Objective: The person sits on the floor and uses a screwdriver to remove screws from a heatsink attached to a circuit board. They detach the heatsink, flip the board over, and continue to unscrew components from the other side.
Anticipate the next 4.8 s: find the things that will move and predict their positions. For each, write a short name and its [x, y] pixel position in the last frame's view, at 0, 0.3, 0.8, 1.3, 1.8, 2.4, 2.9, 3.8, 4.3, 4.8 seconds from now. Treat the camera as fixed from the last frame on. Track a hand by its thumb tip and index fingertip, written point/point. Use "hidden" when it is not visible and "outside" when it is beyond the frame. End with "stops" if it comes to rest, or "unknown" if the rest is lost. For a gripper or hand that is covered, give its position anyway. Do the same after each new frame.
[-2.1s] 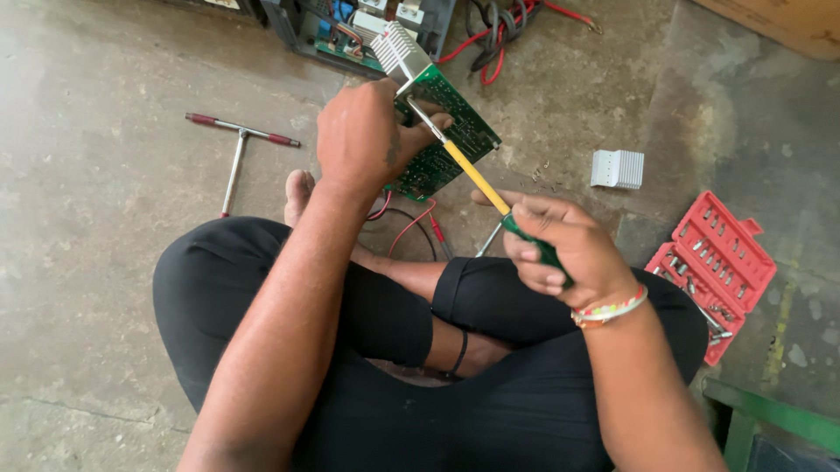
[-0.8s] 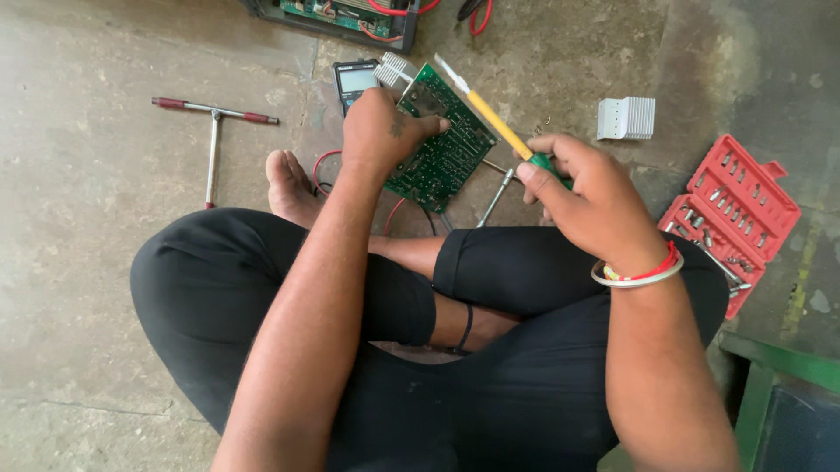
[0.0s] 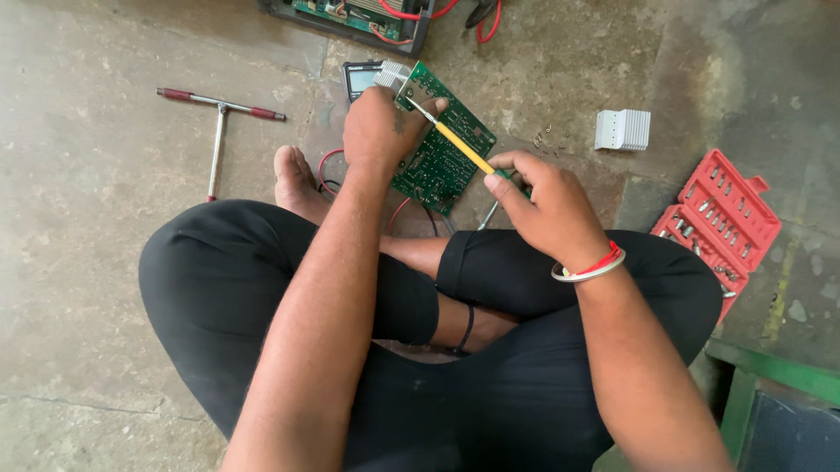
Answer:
yellow screwdriver with green handle: [474, 157] [477, 151] [476, 150] [493, 142] [502, 138] [502, 138] [502, 138] [512, 143] [525, 151] [517, 144]
green circuit board with heatsink: [438, 140] [437, 143] [436, 140] [436, 135] [435, 123] [438, 118] [441, 123] [444, 127] [447, 116] [437, 110]
left hand: [442, 106]/[401, 118] [443, 104]/[403, 120] [441, 101]/[402, 118] [432, 96]/[412, 100] [456, 100]/[413, 106] [455, 95]/[421, 92] [461, 102]/[424, 105] [460, 104]/[416, 118] [453, 95]/[422, 100] [442, 84]/[419, 78]
right hand: [489, 181]/[491, 162] [496, 178]/[497, 162] [496, 178]/[495, 163] [516, 165]/[512, 153] [527, 159]/[522, 158] [521, 157]/[516, 159] [521, 159]/[524, 160] [530, 162]/[539, 161] [537, 166]/[547, 170] [530, 172]/[539, 158]

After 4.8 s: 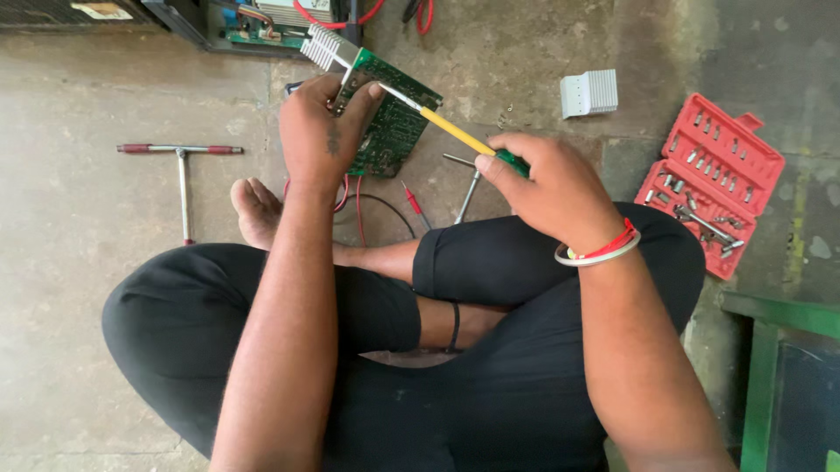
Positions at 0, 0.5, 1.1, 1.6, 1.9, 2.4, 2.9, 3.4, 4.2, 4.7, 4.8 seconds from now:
yellow screwdriver with green handle: [463, 136] [443, 141] [442, 167] [437, 162] [460, 136] [452, 151] [443, 154] [441, 149] [435, 142] [443, 127] [446, 125]
left hand: [378, 90]/[357, 87] [378, 82]/[362, 81] [407, 92]/[369, 104] [389, 80]/[367, 105] [391, 85]/[368, 103] [370, 93]/[364, 85] [390, 91]/[369, 91] [383, 83]/[359, 90] [380, 91]/[354, 90] [372, 93]/[349, 95] [371, 94]/[348, 95]
right hand: [479, 163]/[490, 146] [459, 171]/[464, 148] [444, 204]/[447, 174] [447, 199]/[442, 178] [467, 166]/[459, 150] [468, 180]/[461, 160] [457, 185]/[454, 160] [459, 182]/[456, 155] [457, 169]/[450, 146] [465, 149]/[457, 120] [476, 150]/[465, 132]

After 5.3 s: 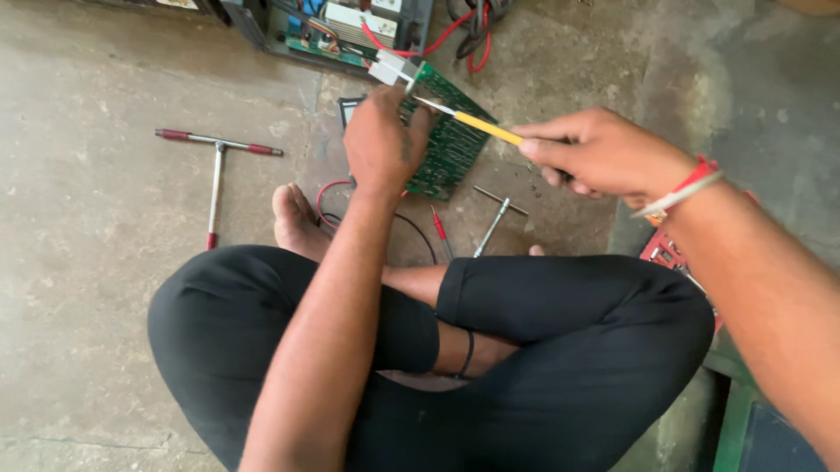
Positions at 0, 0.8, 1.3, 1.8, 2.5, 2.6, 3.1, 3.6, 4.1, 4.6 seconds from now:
yellow screwdriver with green handle: [503, 135] [479, 132] [474, 107] [479, 109] [470, 102] [462, 102] [480, 116] [510, 141] [521, 144] [536, 146]
green circuit board with heatsink: [440, 128] [449, 136] [446, 133] [448, 131] [453, 134] [456, 135] [451, 134] [460, 137] [462, 125] [460, 121]
left hand: [429, 112]/[409, 99] [440, 98]/[424, 106] [441, 98]/[425, 106] [437, 102]/[420, 109] [439, 109]/[421, 107] [440, 110]/[424, 106] [440, 113]/[425, 110] [452, 112]/[436, 105] [459, 103]/[436, 90] [460, 95]/[441, 84]
right hand: [530, 153]/[515, 142] [513, 146]/[493, 130] [498, 107]/[489, 100] [507, 107]/[494, 103] [496, 104]/[478, 91] [504, 121]/[481, 103] [496, 119]/[509, 127] [536, 165]/[546, 135] [537, 175]/[547, 144] [543, 173]/[572, 140]

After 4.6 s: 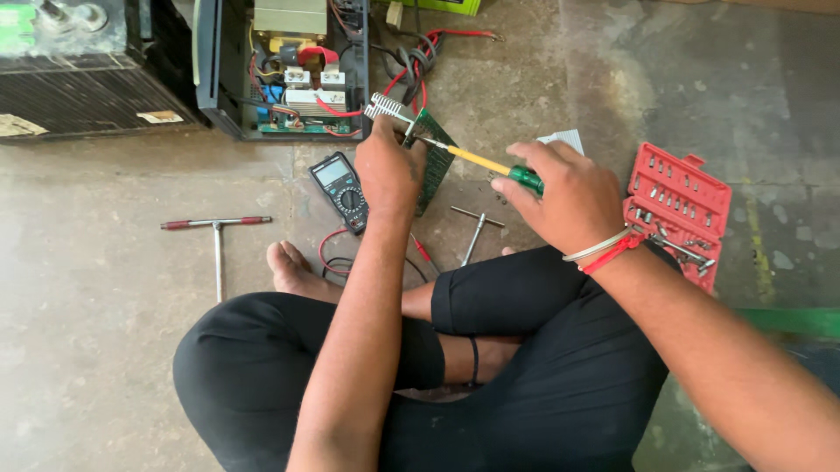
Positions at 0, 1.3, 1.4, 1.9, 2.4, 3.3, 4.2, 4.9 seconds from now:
yellow screwdriver with green handle: [484, 163] [492, 168] [488, 170] [490, 165] [488, 166] [479, 143] stops
green circuit board with heatsink: [424, 159] [428, 156] [428, 155] [428, 155] [431, 155] [446, 153] stops
left hand: [418, 138]/[400, 133] [419, 147]/[406, 125] [419, 148]/[405, 125] [416, 151]/[403, 128] [426, 142]/[408, 127] [446, 160]/[436, 135] stops
right hand: [496, 183]/[512, 151] [511, 199]/[520, 155] [502, 201]/[509, 170] [494, 177]/[514, 171] [484, 179]/[504, 174] [445, 142]/[444, 139] [442, 147]/[442, 140] [441, 142]/[437, 143]

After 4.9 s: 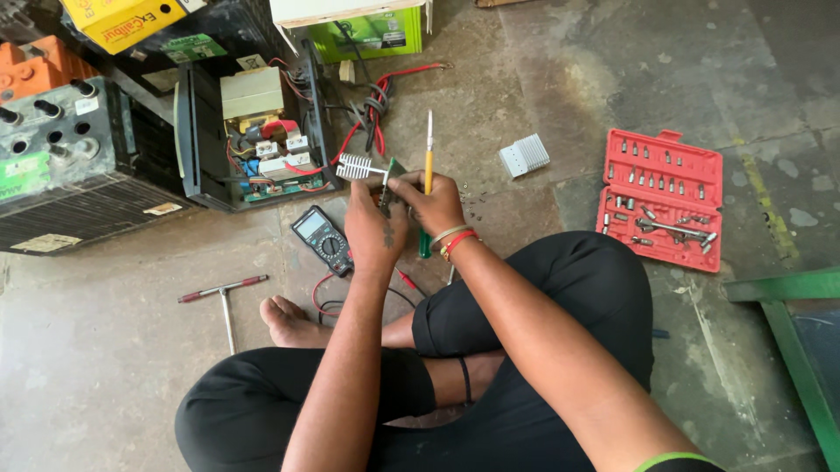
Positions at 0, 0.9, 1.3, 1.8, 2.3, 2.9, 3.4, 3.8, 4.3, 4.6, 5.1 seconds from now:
yellow screwdriver with green handle: [428, 180] [430, 178] [433, 174] [467, 185] [492, 141] [412, 227] [412, 232] [411, 230] [415, 224] [416, 221] [430, 220]
green circuit board with heatsink: [392, 191] [390, 194] [392, 199] [371, 212] [373, 209] [361, 215] [361, 215] [360, 217] [365, 217] stops
left hand: [393, 200]/[375, 182] [386, 202]/[381, 196] [386, 205]/[380, 195] [370, 208]/[357, 199] [373, 210]/[355, 204] [366, 208]/[340, 206] [362, 208]/[341, 205] [361, 208]/[339, 206] [366, 209]/[347, 207] [365, 211]/[345, 207] [370, 209]/[350, 201]
right hand: [392, 184]/[393, 185] [393, 187]/[395, 181] [401, 183]/[404, 181] [449, 193]/[458, 195] [480, 172]/[472, 158] [435, 252]/[427, 229] [425, 249]/[426, 231] [427, 245]/[424, 229] [412, 235]/[422, 229] [404, 223]/[404, 217] [409, 218]/[400, 208]

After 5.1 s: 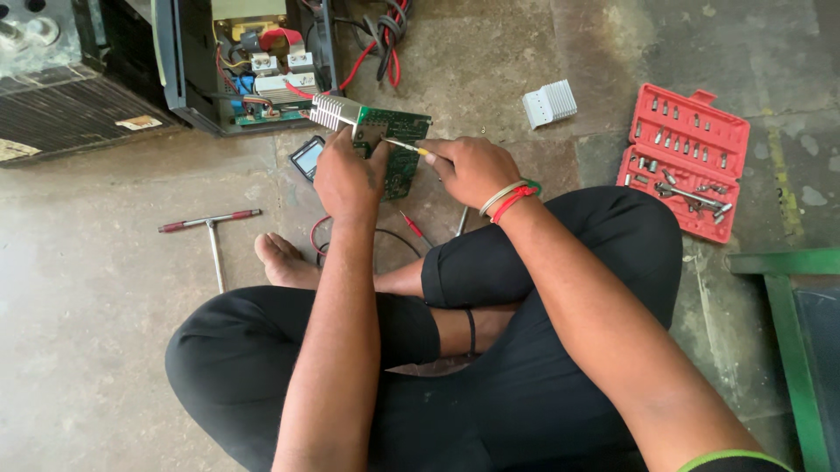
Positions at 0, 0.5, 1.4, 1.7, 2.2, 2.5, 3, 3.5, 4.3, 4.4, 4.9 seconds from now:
yellow screwdriver with green handle: [453, 163] [467, 159] [459, 164] [459, 164] [459, 162] [458, 164] [459, 163] [454, 116] [423, 172] stops
left hand: [387, 143]/[364, 132] [396, 144]/[386, 134] [388, 146]/[362, 131] [386, 144]/[369, 131] [389, 148]/[373, 135] [390, 147]/[373, 137] [385, 141]/[374, 130] [382, 143]/[357, 135] [369, 142]/[347, 136] stops
right hand: [430, 158]/[420, 146] [436, 156]/[436, 150] [426, 156]/[424, 150] [424, 156]/[422, 148] [423, 155]/[425, 148] [419, 157]/[429, 159] [418, 149]/[434, 165] [451, 136]/[447, 132] [440, 198]/[430, 172] stops

